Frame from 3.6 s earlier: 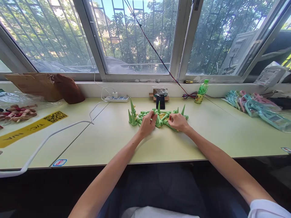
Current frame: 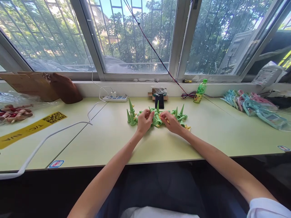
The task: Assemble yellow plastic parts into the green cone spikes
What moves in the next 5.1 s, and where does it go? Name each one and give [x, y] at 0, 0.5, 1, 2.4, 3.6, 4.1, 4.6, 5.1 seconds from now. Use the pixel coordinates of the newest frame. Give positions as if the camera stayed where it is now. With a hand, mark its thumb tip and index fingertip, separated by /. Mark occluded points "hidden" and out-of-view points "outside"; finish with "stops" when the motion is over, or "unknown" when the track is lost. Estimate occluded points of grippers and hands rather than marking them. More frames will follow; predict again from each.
green cone spike: [151, 111] [151, 112] [151, 113] [157, 120] [156, 117] [155, 116] [152, 115] [150, 116]
small yellow plastic part: [166, 121] [168, 121] [169, 121] [163, 120] [160, 117] [160, 117] [159, 118] [158, 118]
left hand: [155, 112]/[151, 117] [158, 114]/[154, 116] [158, 114]/[152, 119] [158, 114]/[154, 121] [162, 121]/[158, 119] [162, 119]/[157, 119] [160, 116]/[155, 118] [158, 115]/[153, 119]
right hand: [161, 118]/[161, 119] [161, 118]/[159, 119] [162, 118]/[159, 118] [161, 119]/[160, 122] [161, 118]/[160, 120] [162, 117]/[161, 122] [159, 121]/[159, 117] [157, 126]/[157, 116]

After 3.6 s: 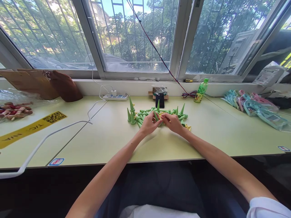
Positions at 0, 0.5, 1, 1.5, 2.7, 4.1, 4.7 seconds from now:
green cone spike: [156, 116] [155, 115] [153, 114] [150, 115] [159, 121] [160, 120] [160, 118]
left hand: [163, 120]/[158, 118] [163, 118]/[158, 119] [161, 115]/[155, 117] [158, 114]/[154, 118] [159, 115]/[158, 117] [161, 114]/[158, 115] [162, 118]/[159, 117]
right hand: [162, 117]/[161, 119] [163, 117]/[162, 121] [160, 120]/[159, 116] [157, 125]/[158, 115] [158, 125]/[157, 115] [160, 124]/[158, 113] [159, 122]/[160, 112]

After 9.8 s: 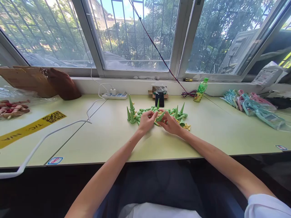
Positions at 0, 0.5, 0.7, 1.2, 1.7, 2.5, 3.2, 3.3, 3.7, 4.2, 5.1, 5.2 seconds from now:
green cone spike: [161, 117] [160, 111] [160, 111] [159, 113] [159, 113] [159, 113] [160, 114] [161, 114] [162, 117] stops
left hand: [159, 112]/[155, 119] [158, 112]/[156, 117] [159, 113]/[156, 117] [159, 116]/[157, 118] [159, 117]/[158, 120] [160, 116]/[155, 119] [161, 115]/[157, 118] [161, 115]/[157, 119] [161, 118]/[159, 121] stops
right hand: [158, 123]/[158, 110] [161, 118]/[160, 107] [162, 117]/[160, 108] [164, 115]/[160, 109] [163, 116]/[161, 110] [160, 121]/[160, 110] [161, 118]/[160, 113] [161, 118]/[160, 115] [162, 116]/[165, 121] [162, 114]/[164, 121] stops

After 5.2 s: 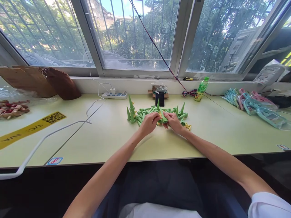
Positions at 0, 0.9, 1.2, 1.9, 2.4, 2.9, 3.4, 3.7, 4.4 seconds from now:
green cone spike: [164, 118] [163, 115] [163, 113] [162, 114] [162, 113] [161, 111] [163, 118] stops
right hand: [163, 112]/[164, 119] [164, 114]/[161, 117] [163, 115]/[160, 115] [161, 117]/[159, 113] [162, 116]/[161, 114] [162, 115]/[161, 115] [162, 115]/[162, 120] stops

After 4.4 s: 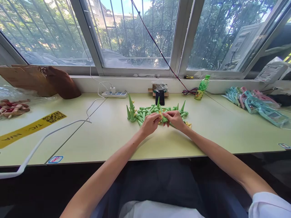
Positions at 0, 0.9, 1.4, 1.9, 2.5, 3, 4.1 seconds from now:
green cone spike: [164, 118] [161, 110] [159, 110] [159, 110] [159, 110] [160, 111] [164, 115]
right hand: [163, 114]/[163, 120] [162, 114]/[162, 116] [162, 114]/[158, 115] [161, 115]/[160, 119] [161, 115]/[162, 120] [163, 112]/[163, 119] [164, 110]/[165, 113]

